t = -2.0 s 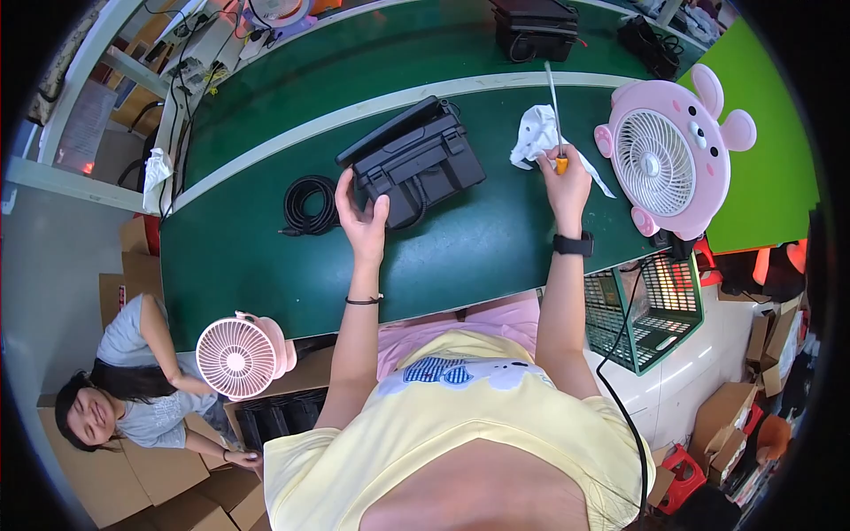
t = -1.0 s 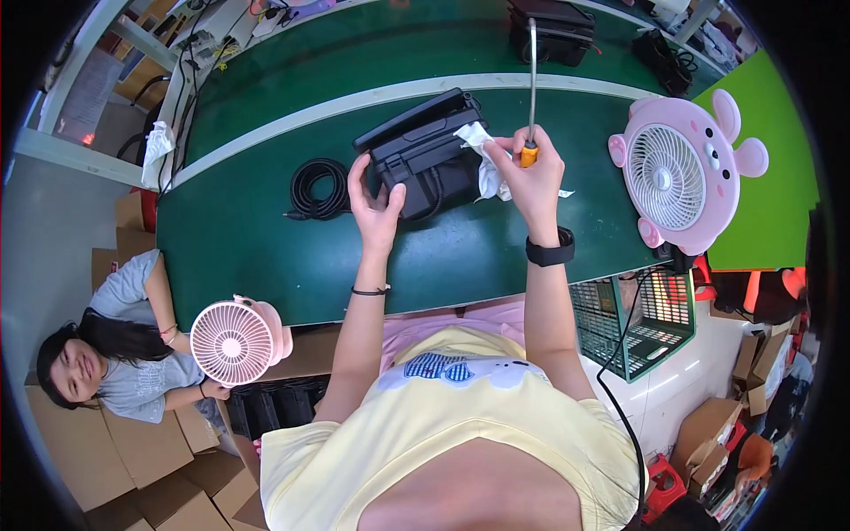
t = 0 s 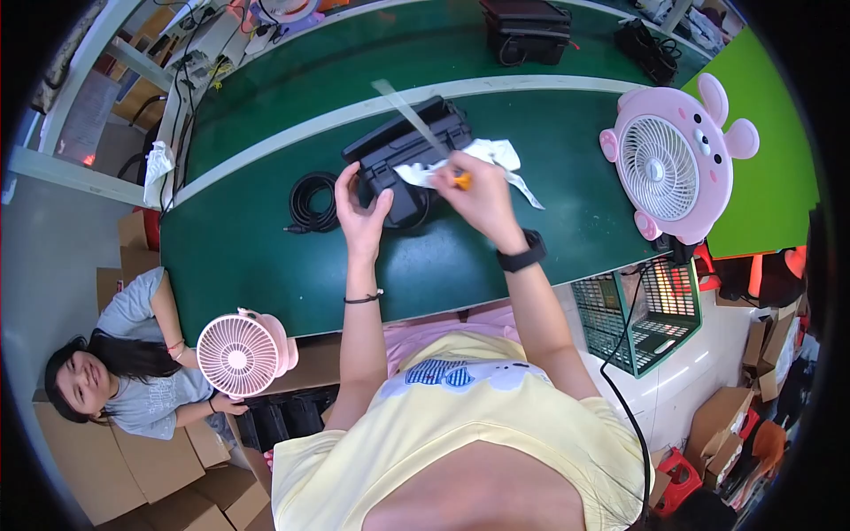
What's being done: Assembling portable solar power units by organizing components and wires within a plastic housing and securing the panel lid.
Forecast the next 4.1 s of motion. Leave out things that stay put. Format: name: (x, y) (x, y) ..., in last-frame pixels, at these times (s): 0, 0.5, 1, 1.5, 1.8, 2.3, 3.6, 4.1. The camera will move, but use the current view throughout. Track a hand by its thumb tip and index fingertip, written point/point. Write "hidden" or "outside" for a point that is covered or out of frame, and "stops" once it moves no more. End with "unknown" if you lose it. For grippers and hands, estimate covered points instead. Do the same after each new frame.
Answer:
black solar power box: (405, 159) (419, 185) (423, 193) (416, 192) (371, 186) (273, 190) (209, 288) (209, 288)
black solar power box: (526, 32) (526, 32) (526, 32) (526, 32) (526, 32) (526, 32) (526, 32) (503, 22)
orange-handled screwdriver: (448, 159) (579, 129) (511, 159) (501, 158) (495, 159) (548, 173) (482, 173) (506, 159)
white cloth: (481, 158) (520, 134) (568, 140) stops
coiled black cable: (316, 202) (316, 202) (316, 202) (316, 202) (294, 204) (239, 252) (157, 346) (157, 346)
left hand: (391, 193)/(355, 165) (384, 215)/(346, 175) (391, 228)/(352, 183) (377, 213)/(351, 187) (334, 211)/(302, 202) (254, 222)/(242, 229) (464, 93)/(445, 59) (451, 72)/(448, 84)
right hand: (444, 172)/(455, 176) (570, 129)/(576, 134) (483, 155)/(500, 165) (474, 159)/(491, 171) (474, 165)/(483, 169) (528, 163)/(526, 158) (475, 186)/(477, 177) (492, 166)/(492, 161)

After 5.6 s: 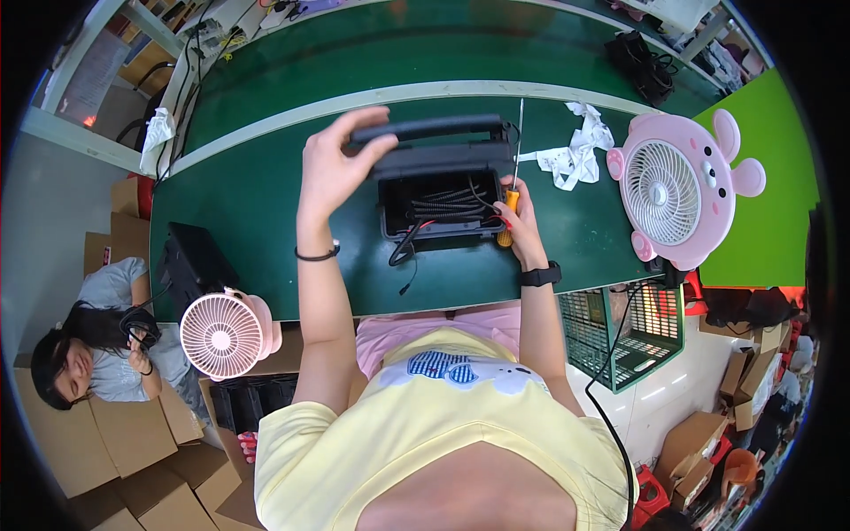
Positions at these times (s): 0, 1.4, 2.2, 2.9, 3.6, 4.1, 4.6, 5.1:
black solar power box: (441, 189) (437, 185) (443, 181) (440, 179) (438, 189) (437, 185) (449, 177) (456, 169)
orange-handled screwdriver: (514, 186) (513, 186) (511, 188) (512, 186) (530, 149) (500, 116) (571, 179) (568, 164)
left hand: (388, 140)/(379, 115) (409, 266)/(430, 252) (415, 241)/(412, 226) (418, 240)/(421, 212) (421, 240)/(422, 218) (425, 247)/(430, 228) (426, 247)/(435, 222) (431, 240)/(442, 199)
right hand: (492, 204)/(501, 179) (494, 201)/(499, 181) (493, 202)/(496, 185) (495, 201)/(498, 184) (503, 148)/(514, 140) (477, 132)/(491, 119) (519, 173)/(544, 178) (518, 156)/(540, 166)

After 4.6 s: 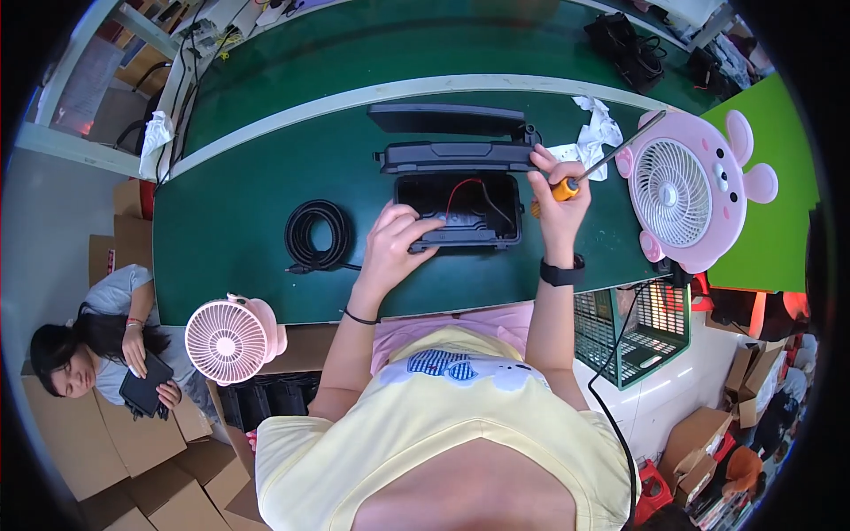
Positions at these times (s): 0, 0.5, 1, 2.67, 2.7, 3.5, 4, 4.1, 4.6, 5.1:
black solar power box: (454, 182) (455, 171) (447, 169) (438, 177) (437, 176) (435, 177) (431, 174) stops
orange-handled screwdriver: (580, 178) (577, 163) (562, 167) (543, 189) (543, 189) (541, 190) (522, 197) (524, 196) (521, 187) (516, 181)
left hand: (431, 246)/(440, 222) (436, 240)/(446, 198) (491, 232)/(508, 177) (418, 210)/(376, 191) (417, 210)/(376, 192) (413, 209)/(385, 181) (414, 205)/(386, 185) (413, 204)/(385, 184) (413, 205)/(385, 183) (392, 183)/(379, 169)
right hand: (526, 171)/(552, 176) (525, 154)/(548, 164) (513, 163)/(537, 170) (509, 186)/(522, 192) (509, 186)/(521, 193) (508, 189)/(519, 194) (504, 195)/(508, 200) (500, 196)/(504, 199) (484, 189)/(493, 183) (477, 183)/(507, 169)

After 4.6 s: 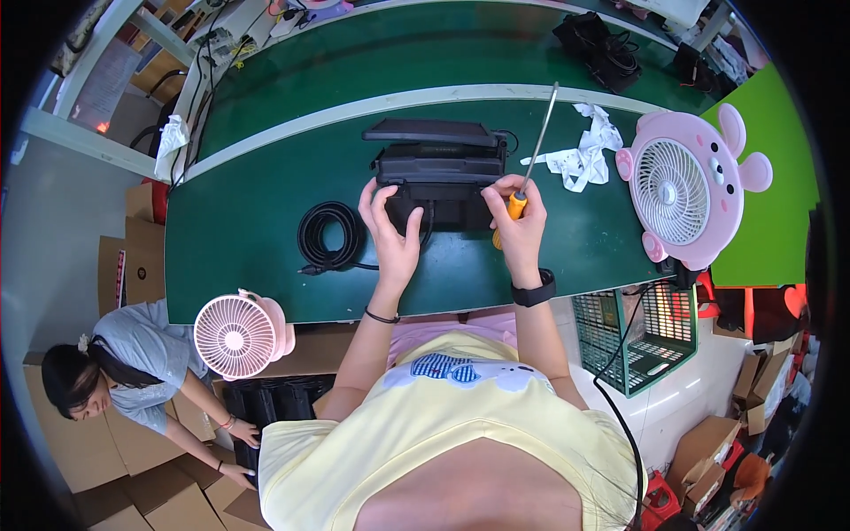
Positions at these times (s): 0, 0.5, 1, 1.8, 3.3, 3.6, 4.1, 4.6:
black solar power box: (437, 178) (436, 174) (435, 171) (431, 149) (416, 142) stops
orange-handled screwdriver: (522, 189) (518, 183) (514, 173) (509, 157) (463, 206) (473, 229) (461, 236) (455, 237)
left hand: (419, 208)/(393, 185) (400, 185)/(387, 172) (396, 177)/(367, 144) (395, 156)/(369, 140) (393, 164)/(355, 153) stops
right hand: (487, 191)/(496, 185) (480, 185)/(509, 172) (477, 180)/(506, 160) (487, 160)/(504, 139) (475, 229)/(467, 203) (476, 227)/(465, 204) (459, 239)/(452, 212) (455, 237)/(447, 209)

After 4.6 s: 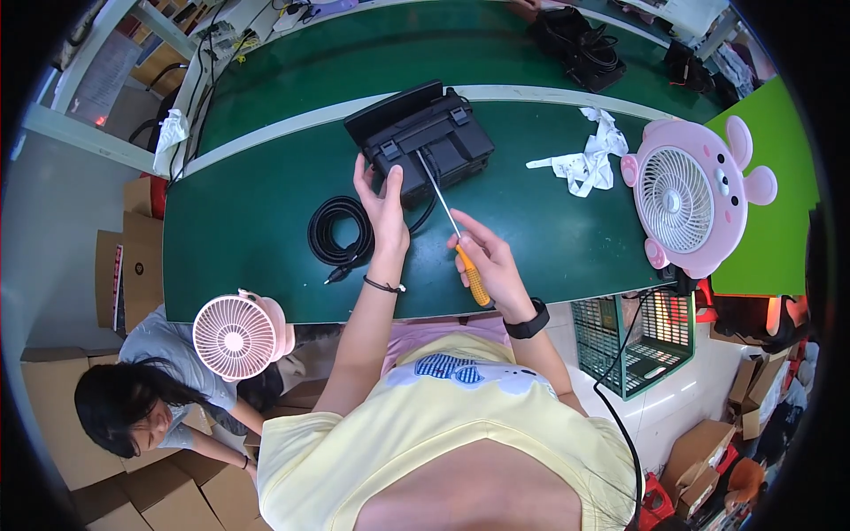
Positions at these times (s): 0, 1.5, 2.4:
black solar power box: (420, 142) (442, 210) (349, 176)
orange-handled screwdriver: (460, 240) (544, 176) (524, 171)
coiled black cable: (343, 232) (343, 232) (288, 222)
left hand: (397, 167)/(361, 155) (423, 279)/(388, 220) (366, 230)/(304, 202)
right hand: (460, 240)/(451, 212) (513, 178)/(527, 179) (503, 161)/(506, 168)

